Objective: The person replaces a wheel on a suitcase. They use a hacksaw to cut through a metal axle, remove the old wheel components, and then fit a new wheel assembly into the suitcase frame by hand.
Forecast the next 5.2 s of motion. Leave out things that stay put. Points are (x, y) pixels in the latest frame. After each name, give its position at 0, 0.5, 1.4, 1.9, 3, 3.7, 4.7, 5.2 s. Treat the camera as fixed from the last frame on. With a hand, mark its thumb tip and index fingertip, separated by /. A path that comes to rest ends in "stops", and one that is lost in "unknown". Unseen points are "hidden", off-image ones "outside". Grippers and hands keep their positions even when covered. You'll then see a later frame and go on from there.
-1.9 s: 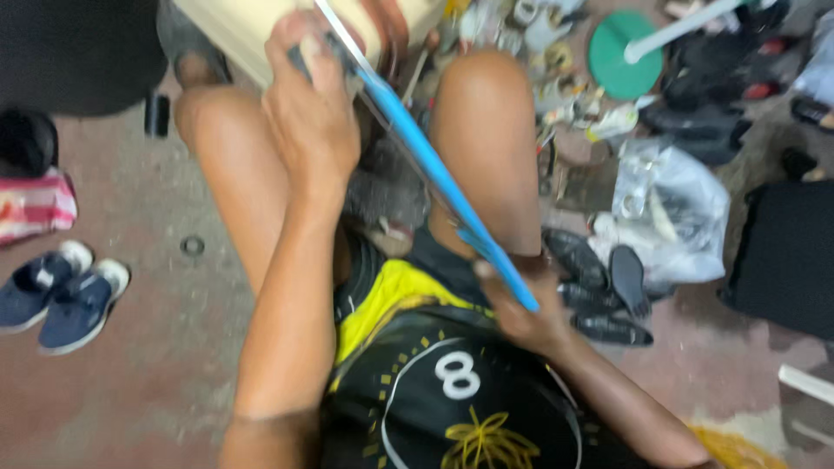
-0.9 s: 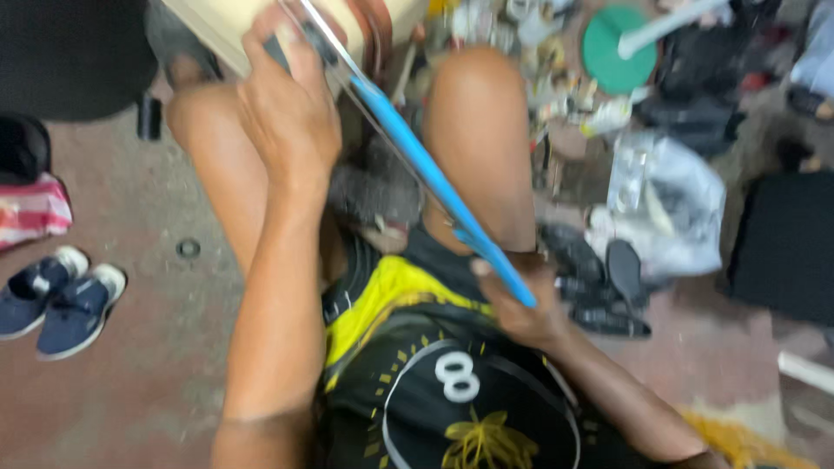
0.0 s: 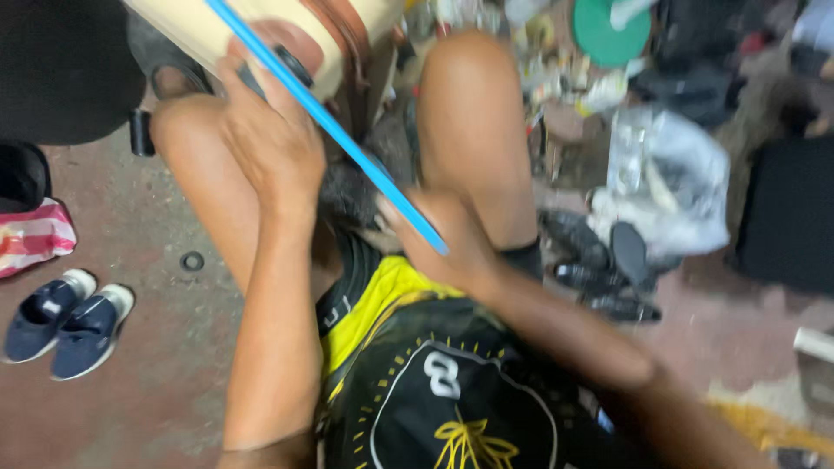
blue hacksaw: (308, 102) (330, 109) (296, 61) (303, 60) (358, 104) (360, 144) (350, 130) (531, 48)
black double caster wheel: (274, 72) (285, 86) (273, 41) (248, 39) (263, 61) (272, 72) (270, 67) (271, 92)
left hand: (266, 51)/(246, 35) (283, 60)/(256, 36) (280, 57)/(255, 35) (274, 41)/(250, 29) (261, 43)/(235, 20) (263, 34)/(232, 17) (274, 52)/(246, 31) (254, 69)/(262, 80)
right hand: (393, 190)/(404, 203) (402, 210)/(413, 219) (373, 168)/(392, 190) (379, 170)/(404, 195) (432, 224)/(450, 244) (419, 217)/(423, 211) (409, 210)/(422, 221) (545, 163)/(549, 174)

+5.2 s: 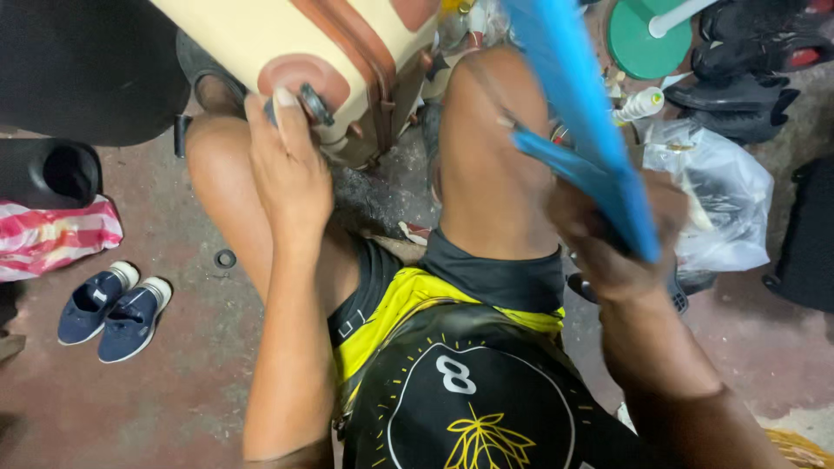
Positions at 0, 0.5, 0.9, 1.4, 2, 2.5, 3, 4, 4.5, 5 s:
blue hacksaw: (563, 85) (597, 180) (571, 248) (564, 277) (557, 241) (545, 185) stops
cream suitcase with brown trim: (313, 46) (299, 51) (301, 60) outside outside outside outside outside outside outside
black double caster wheel: (300, 108) (286, 110) (299, 123) (291, 85) (298, 88) (299, 91) (301, 94) (312, 98) stops
left hand: (284, 87)/(292, 95) (275, 108)/(258, 114) (239, 74)/(248, 62) (249, 89)/(266, 51) (221, 79)/(272, 61) (206, 52)/(268, 61) (193, 60)/(262, 62) (275, 107)/(291, 53) (279, 59)/(291, 67) (279, 119)/(283, 52)
right hand: (567, 205)/(572, 212) (609, 249)/(623, 270) (569, 261)/(579, 264) (552, 279)/(561, 263) (525, 198)/(536, 181) (323, 144)/(325, 69) (320, 142)/(324, 66) (332, 147)/(330, 82) (330, 137)/(329, 80) (325, 147)/(328, 66)

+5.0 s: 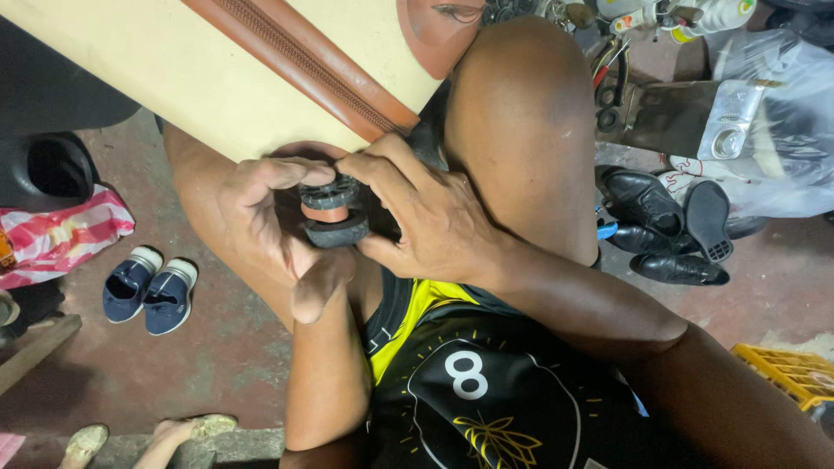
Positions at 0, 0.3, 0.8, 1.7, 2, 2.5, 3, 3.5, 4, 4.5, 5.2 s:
cream suitcase with brown trim: (267, 63) (275, 63) (266, 60) (273, 46) (278, 50) (274, 52) (275, 46) (279, 49) (276, 50) (283, 53) (269, 44)
left hand: (313, 311)/(294, 169) (326, 311)/(313, 169) (307, 300)/(310, 171) (295, 298)/(291, 178) (341, 297)/(313, 165) (327, 290)/(319, 173) (339, 270)/(316, 182) (327, 254)/(320, 196) (339, 267)/(322, 173) (344, 260)/(310, 178) (321, 265)/(300, 171)
right hand: (357, 240)/(348, 161) (357, 236)/(351, 171) (355, 232)/(351, 174) (363, 233)/(353, 161) (365, 226)/(352, 152) (365, 230)/(354, 165) (369, 232)/(360, 173) (367, 236)/(354, 159) (368, 230)/(352, 169) (369, 238)/(354, 172) (365, 232)/(346, 157)

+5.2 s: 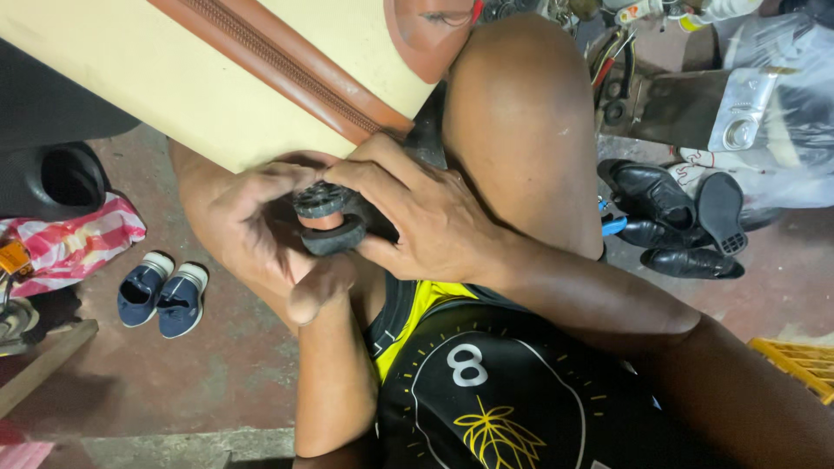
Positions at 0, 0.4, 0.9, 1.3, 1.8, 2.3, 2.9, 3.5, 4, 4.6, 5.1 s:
cream suitcase with brown trim: (254, 63) (258, 69) (272, 60) (268, 62) (270, 67) (271, 57) (279, 72) (262, 73) (261, 56) (252, 52) (260, 43)
black double caster wheel: (327, 219) (334, 226) (341, 224) (338, 224) (341, 228) (338, 221) (341, 234) (336, 229) (337, 226) stops
left hand: (310, 281)/(291, 184) (352, 277)/(307, 179) (340, 260)/(303, 201) (339, 261)/(321, 228) (346, 238)/(307, 190) (337, 267)/(295, 185) (343, 294)/(309, 211) (351, 290)/(312, 185) (345, 283)/(304, 204) (343, 242)/(314, 193) (340, 252)/(310, 186)
right hand: (359, 243)/(335, 171) (361, 243)/(341, 183) (367, 246)/(348, 185) (365, 247)/(344, 200) (366, 242)/(347, 178) (369, 245)/(345, 181) (364, 248)/(349, 186) (367, 245)/(349, 190) (371, 238)/(349, 189) (367, 246)/(337, 175) (366, 249)/(347, 179)

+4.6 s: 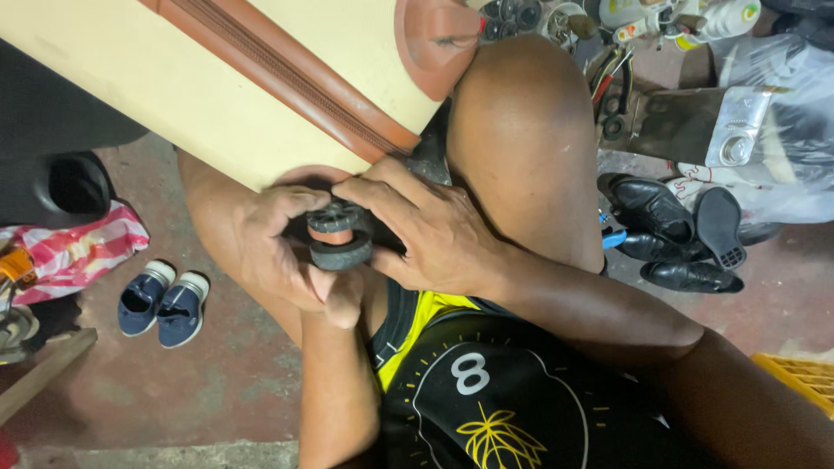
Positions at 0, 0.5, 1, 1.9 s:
cream suitcase with brown trim: (261, 72) (268, 63) (279, 57) (267, 59)
left hand: (346, 253)/(318, 205) (343, 263)/(315, 199) (374, 278)/(320, 214) (376, 295)/(308, 198)
right hand: (369, 256)/(340, 187) (368, 258)/(350, 191) (376, 246)/(359, 199) (371, 261)/(350, 194)

